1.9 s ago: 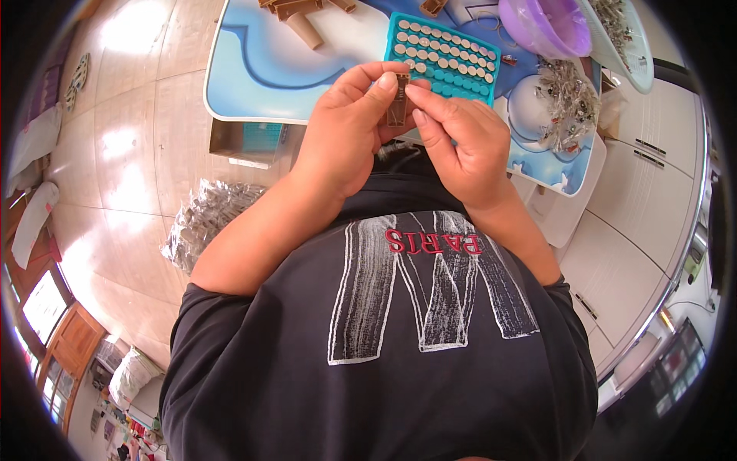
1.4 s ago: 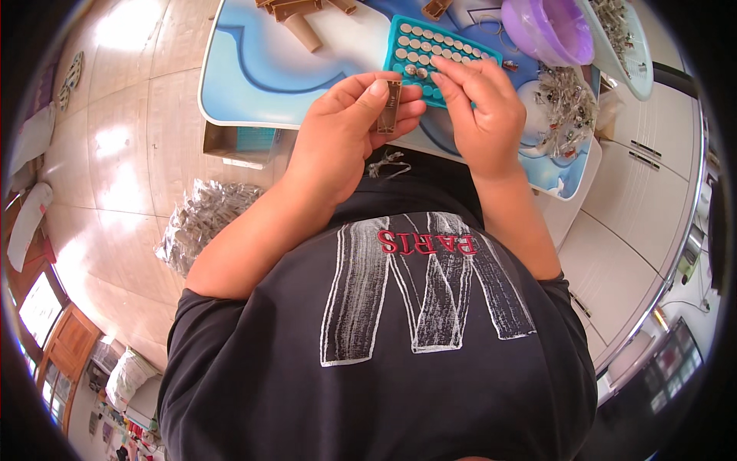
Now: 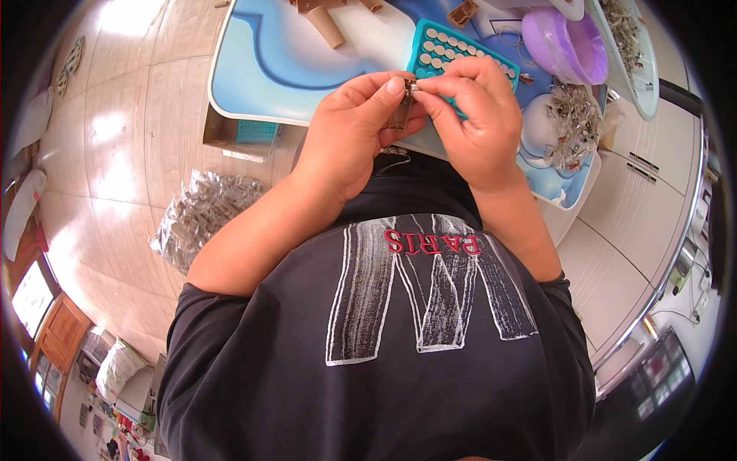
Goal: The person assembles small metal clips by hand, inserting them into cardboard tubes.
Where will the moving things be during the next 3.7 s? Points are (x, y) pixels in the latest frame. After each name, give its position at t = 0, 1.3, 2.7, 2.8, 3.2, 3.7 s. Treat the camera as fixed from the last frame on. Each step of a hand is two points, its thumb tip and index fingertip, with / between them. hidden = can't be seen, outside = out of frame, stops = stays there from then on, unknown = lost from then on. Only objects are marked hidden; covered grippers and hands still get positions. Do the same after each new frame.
brown plastic battery casing: (401, 105) (400, 104) (352, 77) (368, 89) (417, 131) (425, 136)
tan half-tube cover: hidden hidden (377, 26) (396, 57) (446, 119) (441, 141)
bundled LED wire string: (394, 157) (393, 158) (356, 135) (372, 151) (403, 185) (409, 196)
left hand: (395, 77)/(414, 83) (394, 76)/(413, 82) (336, 48)/(363, 50) (352, 57)/(382, 56) (417, 101)/(434, 112) (413, 93)/(455, 112)
right hand: (423, 91)/(432, 85) (417, 91)/(432, 84) (394, 45)/(392, 10) (404, 79)/(397, 35) (440, 148)/(452, 94) (435, 169)/(458, 116)

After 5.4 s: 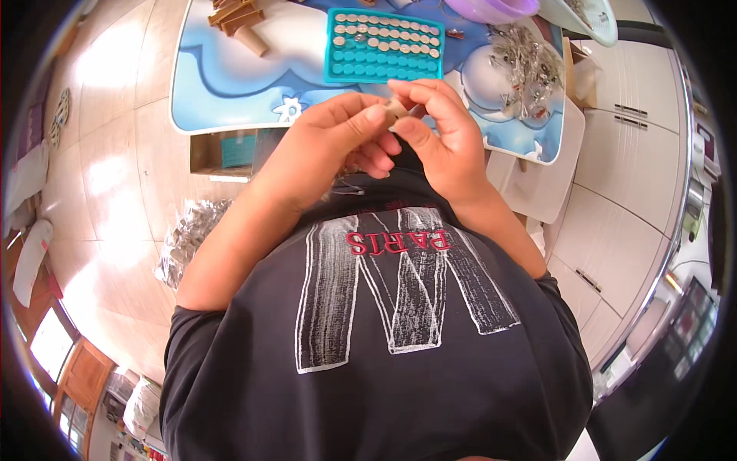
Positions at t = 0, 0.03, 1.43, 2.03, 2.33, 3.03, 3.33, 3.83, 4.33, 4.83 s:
brown plastic battery casing: (389, 115) (391, 114) (381, 113) (384, 116) (386, 113) (388, 116) (387, 114) (386, 113) (387, 128) (588, 188)
tan half-tube cover: (395, 111) (397, 111) (382, 113) (384, 116) (386, 113) (388, 116) (387, 114) (386, 113) (387, 128) (588, 188)
bundled LED wire string: (346, 184) (351, 184) (363, 174) (371, 174) (375, 170) (373, 170) (371, 172) (372, 172) (358, 176) hidden
small white pull tab: hidden hidden (475, 91) (397, 104) (398, 101) (403, 103) (400, 101) (401, 102) (406, 120) hidden
left hand: (385, 110)/(399, 120) (383, 110)/(398, 120) (374, 87)/(396, 97) (371, 90)/(401, 103) (371, 86)/(404, 101) (377, 88)/(407, 96) (375, 85)/(405, 95) (370, 83)/(404, 96) (380, 90)/(404, 107) (264, 31)/(228, 39)
right hand: (403, 121)/(403, 93) (405, 127)/(412, 91) (489, 114)/(469, 89) (409, 111)/(403, 96) (409, 109)/(398, 88) (410, 106)/(417, 102) (409, 109)/(418, 101) (404, 105)/(415, 100) (408, 116)/(406, 97) (606, 181)/(588, 177)

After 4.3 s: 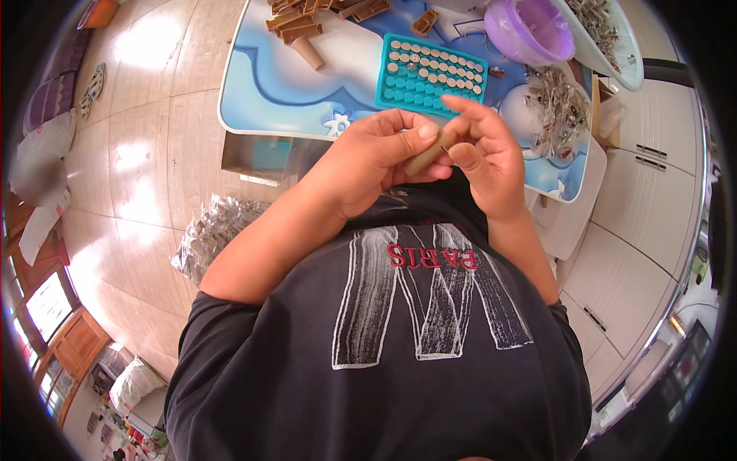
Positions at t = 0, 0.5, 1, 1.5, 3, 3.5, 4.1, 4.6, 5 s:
brown plastic battery casing: (426, 154) (603, 225) hidden hidden hidden hidden hidden hidden hidden
tan half-tube cover: (426, 154) (603, 225) hidden hidden hidden hidden hidden hidden hidden
brown plastic battery casing: (307, 53) (303, 52) (293, 55) (297, 44) (433, 135) (420, 153) (416, 147) (412, 143) (419, 140)
bundled LED wire string: hidden hidden hidden (572, 114) (417, 186) (418, 215) (382, 207) (399, 214) (399, 207)
left hand: (423, 118)/(443, 136) (315, 44)/(278, 46) (303, 56)/(290, 46) (305, 49)/(293, 28) (434, 123)/(447, 120) (434, 123)/(445, 130) (440, 133)/(444, 151) (414, 109)/(436, 113) (402, 97)/(436, 108)
right hand: (447, 146)/(446, 127) (621, 219)/(604, 214) (557, 140)/(557, 123) (610, 94)/(611, 90) (450, 141)/(459, 140) (456, 132)/(462, 131) (454, 138)/(452, 124) (463, 130)/(471, 130) (438, 124)/(447, 122)

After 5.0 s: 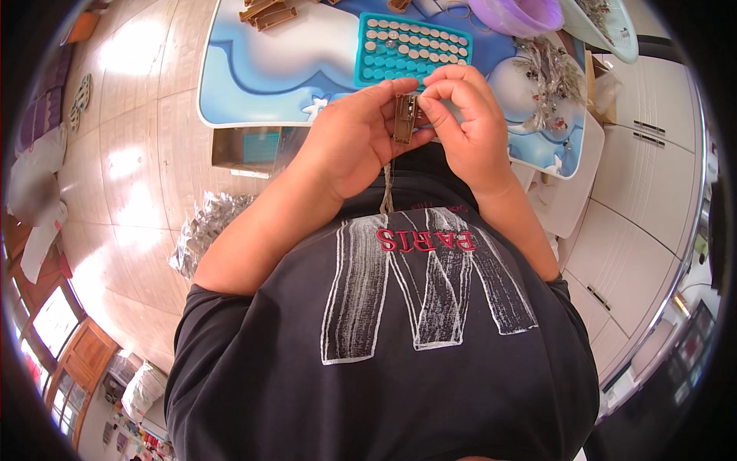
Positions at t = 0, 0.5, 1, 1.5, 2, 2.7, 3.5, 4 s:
brown plastic battery casing: (404, 119) (404, 119) (404, 119) (380, 77) (382, 80) (393, 113) (369, 89) (370, 89)
bundled LED wire string: (388, 190) (391, 191) (368, 184) (402, 170) (409, 169) (390, 178) (370, 158) (367, 158)
left hand: (383, 76)/(421, 86) (386, 81)/(416, 87) (401, 92)/(414, 83) (372, 59)/(371, 35) (364, 58)/(372, 42) (391, 96)/(401, 80) (354, 74)/(368, 64) (357, 75)/(371, 65)
right hand: (423, 101)/(433, 99) (418, 101)/(429, 98) (416, 100)/(427, 88) (382, 132)/(399, 71) (395, 127)/(394, 98) (411, 96)/(416, 90) (383, 75)/(393, 66) (414, 55)/(416, 43)

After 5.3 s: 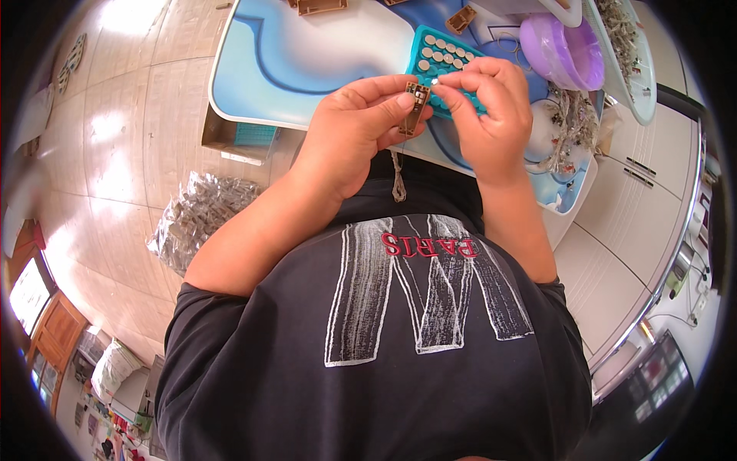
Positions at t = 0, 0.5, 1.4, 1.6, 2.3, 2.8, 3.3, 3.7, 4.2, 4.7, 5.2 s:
brown plastic battery casing: (413, 108) (410, 109) (354, 92) (340, 90) (419, 129) (429, 134) (447, 142) (475, 151) (454, 157) (457, 145) (456, 153)
bundled LED wire string: (397, 179) (397, 178) (360, 174) (359, 171) (408, 201) (406, 205) (405, 209) (404, 212) (402, 215) (409, 208) (425, 222)
tan half-tube cover: hidden hidden (316, 5) (327, 3) (437, 133) (436, 134) (449, 141) (477, 151) (457, 155) (458, 146) (456, 153)
silver button battery: (434, 82) (417, 96) hidden hidden hidden hidden hidden hidden hidden hidden hidden
left hand: (407, 94)/(416, 85) (408, 94)/(413, 84) (347, 70)/(359, 67) (335, 65)/(348, 62) (403, 86)/(432, 98) (399, 83)/(441, 101) (455, 150)/(453, 108) (462, 169)/(455, 148) (460, 149)/(467, 140) (461, 129)/(471, 125) (461, 126)/(476, 141)
right hand: (442, 87)/(450, 81) (426, 98)/(437, 91) (338, 5)/(339, 0) (345, 7)/outside (422, 167)/(455, 109) (420, 167)/(454, 116) (456, 152)/(464, 112) (503, 154)/(490, 131) (491, 177)/(506, 140) (496, 200)/(518, 158) (493, 160)/(501, 151)

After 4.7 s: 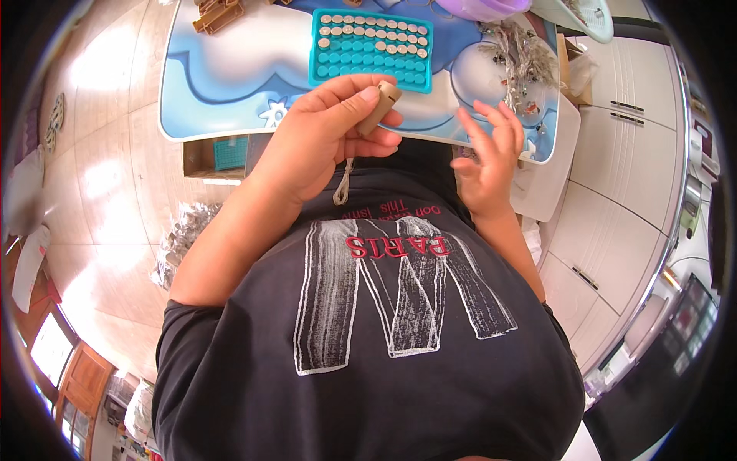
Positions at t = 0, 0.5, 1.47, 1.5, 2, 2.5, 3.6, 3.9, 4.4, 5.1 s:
brown plastic battery casing: (378, 108) (378, 115) (385, 120) (385, 121) (385, 121) (396, 131) hidden hidden hidden hidden
bundled LED wire string: (343, 183) (364, 193) (365, 194) (365, 194) (365, 193) (354, 195) hidden hidden hidden hidden
tan half-tube cover: (379, 108) (378, 115) (385, 120) (385, 121) (385, 121) (396, 131) hidden hidden hidden hidden
brown plastic battery casing: hidden hidden hidden hidden hidden hidden (335, 132) (395, 204) (396, 138) (363, 148)
bundled LED wire string: hidden hidden hidden hidden hidden hidden (518, 106) (543, 93) (463, 140) (366, 178)
small white pull tab: hidden (404, 104) (403, 108) (402, 109) (402, 108) (416, 122) hidden hidden hidden hidden
left hand: (370, 89)/(391, 85) (371, 87)/(398, 99) (373, 95)/(399, 107) (374, 94)/(400, 106) (378, 93)/(402, 106) (395, 95)/(410, 118) (355, 143)/(364, 136) (393, 221)/(414, 211) (420, 102)/(444, 117) (389, 114)/(389, 142)
right hand: (447, 157)/(465, 110) (419, 112)/(421, 98) (407, 118)/(412, 106) (410, 118)/(415, 106) (409, 114)/(418, 108) (414, 122)/(409, 96) (534, 117)/(538, 109) (570, 99)/(570, 97) (462, 133)/(464, 118) (420, 108)/(423, 98)

